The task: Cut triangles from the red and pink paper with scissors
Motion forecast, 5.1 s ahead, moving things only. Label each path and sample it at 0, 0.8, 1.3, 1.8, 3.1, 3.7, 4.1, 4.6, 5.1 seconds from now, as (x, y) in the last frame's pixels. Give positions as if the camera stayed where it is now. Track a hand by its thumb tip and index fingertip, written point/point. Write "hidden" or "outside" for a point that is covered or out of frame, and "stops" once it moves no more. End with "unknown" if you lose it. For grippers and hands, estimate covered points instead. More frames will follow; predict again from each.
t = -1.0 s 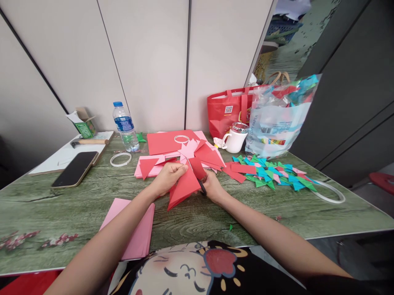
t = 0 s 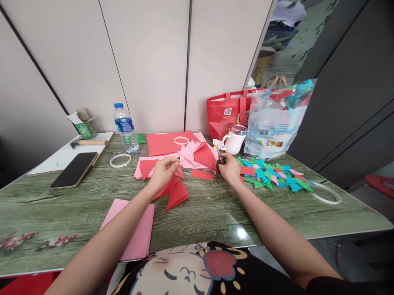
black-handled scissors: (219, 159) (208, 170) (205, 173) (196, 180) stops
red paper sheet with pointed corners: (206, 157) (191, 154) (193, 158) (186, 145) (192, 152) stops
left hand: (181, 163)/(182, 163) (185, 161)/(187, 164) (187, 163)/(188, 171) (180, 156)/(178, 163) (188, 166)/(178, 171) (187, 166)/(181, 172) (188, 167)/(184, 171) stops
right hand: (218, 162)/(219, 157) (197, 172)/(202, 167) (195, 174)/(200, 168) (187, 187)/(186, 177) (189, 185)/(186, 177) (188, 186)/(186, 179) (187, 186)/(187, 181) stops

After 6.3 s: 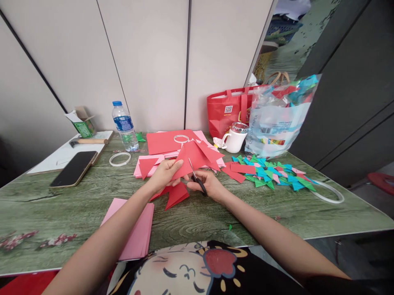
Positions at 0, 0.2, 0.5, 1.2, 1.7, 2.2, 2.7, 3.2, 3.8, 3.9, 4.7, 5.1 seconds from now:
red paper sheet with pointed corners: (194, 157) (194, 157) (194, 157) (194, 157) (190, 160) (191, 165) (191, 162) (191, 162) (191, 162) (191, 162) (193, 165) (193, 165)
left hand: (185, 161)/(187, 177) (185, 162)/(187, 177) (185, 162)/(187, 177) (186, 162)/(187, 178) (180, 156)/(184, 168) (187, 163)/(187, 175) (183, 160)/(182, 172) (183, 160)/(182, 173) (184, 160)/(183, 173) (183, 160)/(183, 173) (184, 161)/(178, 173) (183, 161)/(176, 172)

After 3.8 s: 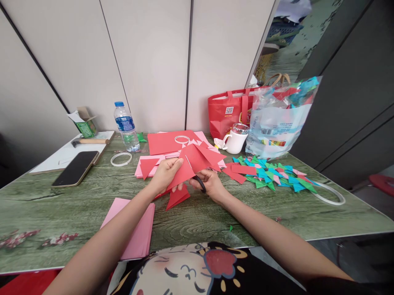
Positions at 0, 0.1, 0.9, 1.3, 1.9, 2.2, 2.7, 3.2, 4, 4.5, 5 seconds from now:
black-handled scissors: (196, 176) (196, 176) (198, 180) (198, 180) (198, 180) (197, 179) (196, 178) (197, 179) (193, 186) (197, 170) (208, 167)
red paper sheet with pointed corners: (192, 162) (192, 162) (194, 166) (194, 166) (195, 166) (195, 166) (198, 166) (198, 166) (202, 173) (164, 147) (184, 158)
red paper triangle: hidden hidden hidden hidden hidden hidden (183, 184) (183, 184) (178, 191) stops
left hand: (185, 160)/(184, 173) (185, 160)/(184, 173) (185, 161)/(179, 173) (184, 161)/(177, 173) (183, 161)/(177, 172) (182, 161)/(175, 172) (183, 161)/(174, 173) (182, 162)/(175, 172) (189, 168)/(191, 160) (175, 155)/(171, 157) (193, 170)/(191, 172)
right hand: (189, 185)/(190, 178) (189, 185)/(190, 178) (188, 186)/(187, 174) (189, 187)/(187, 176) (190, 186)/(190, 182) (189, 187)/(189, 178) (190, 184)/(192, 165) (190, 182)/(193, 169) (188, 187)/(190, 173) (198, 177)/(201, 172) (196, 171)/(203, 164)

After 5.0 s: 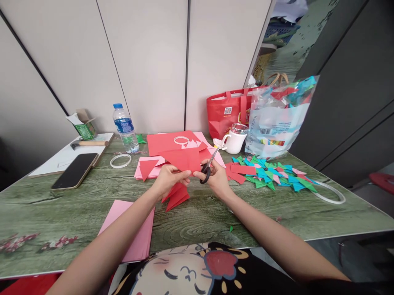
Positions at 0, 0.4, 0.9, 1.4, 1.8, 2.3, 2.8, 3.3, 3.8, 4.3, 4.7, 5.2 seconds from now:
black-handled scissors: (207, 168) (206, 169) (205, 172) (206, 172) (196, 181) stops
red paper sheet with pointed corners: (183, 159) (183, 162) (187, 163) (186, 163) (165, 146) (175, 151) (175, 152) (175, 152) (175, 152) (179, 156) stops
left hand: (192, 171)/(191, 173) (183, 160)/(180, 169) (187, 163)/(187, 173) (189, 166)/(188, 173) (177, 154)/(181, 163) (185, 160)/(186, 169) (186, 161)/(187, 170) (186, 161)/(187, 170) (186, 161)/(187, 171) (189, 164)/(190, 175) stops
right hand: (196, 172)/(202, 164) (194, 176)/(201, 166) (191, 178)/(198, 164) (192, 178)/(197, 165) (187, 189)/(187, 177) (186, 190)/(185, 182) (186, 191)/(185, 183) (186, 191)/(186, 185) (186, 192)/(186, 185) (185, 193)/(190, 185) (186, 192)/(188, 184) (185, 189)/(188, 184)

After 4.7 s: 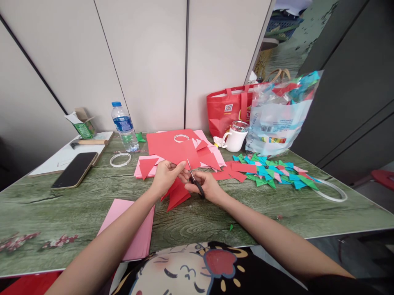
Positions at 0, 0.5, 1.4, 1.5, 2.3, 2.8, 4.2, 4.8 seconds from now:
red paper sheet with pointed corners: (179, 153) (178, 153) (178, 156) (178, 156) (179, 155) (181, 160) (183, 162) (183, 163)
right hand: (185, 191)/(188, 183) (185, 188)/(187, 183) (186, 189)/(189, 177) stops

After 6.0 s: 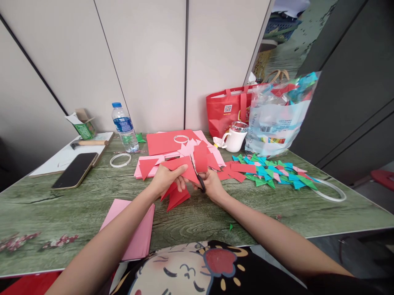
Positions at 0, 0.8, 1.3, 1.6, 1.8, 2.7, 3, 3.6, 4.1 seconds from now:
black-handled scissors: (199, 178) (211, 168) (219, 162) (204, 172) (205, 170) (195, 179) stops
red paper sheet with pointed corners: (181, 167) (152, 164) (149, 164) stops
red paper sheet with pointed corners: (210, 158) (199, 144) (194, 137) (178, 147) (187, 155) (190, 147) stops
left hand: (190, 167)/(187, 179) (175, 157)/(179, 162) (187, 163)/(188, 161) (180, 158)/(181, 159) (184, 161)/(183, 167) (183, 160)/(179, 166) (184, 162)/(180, 169) stops

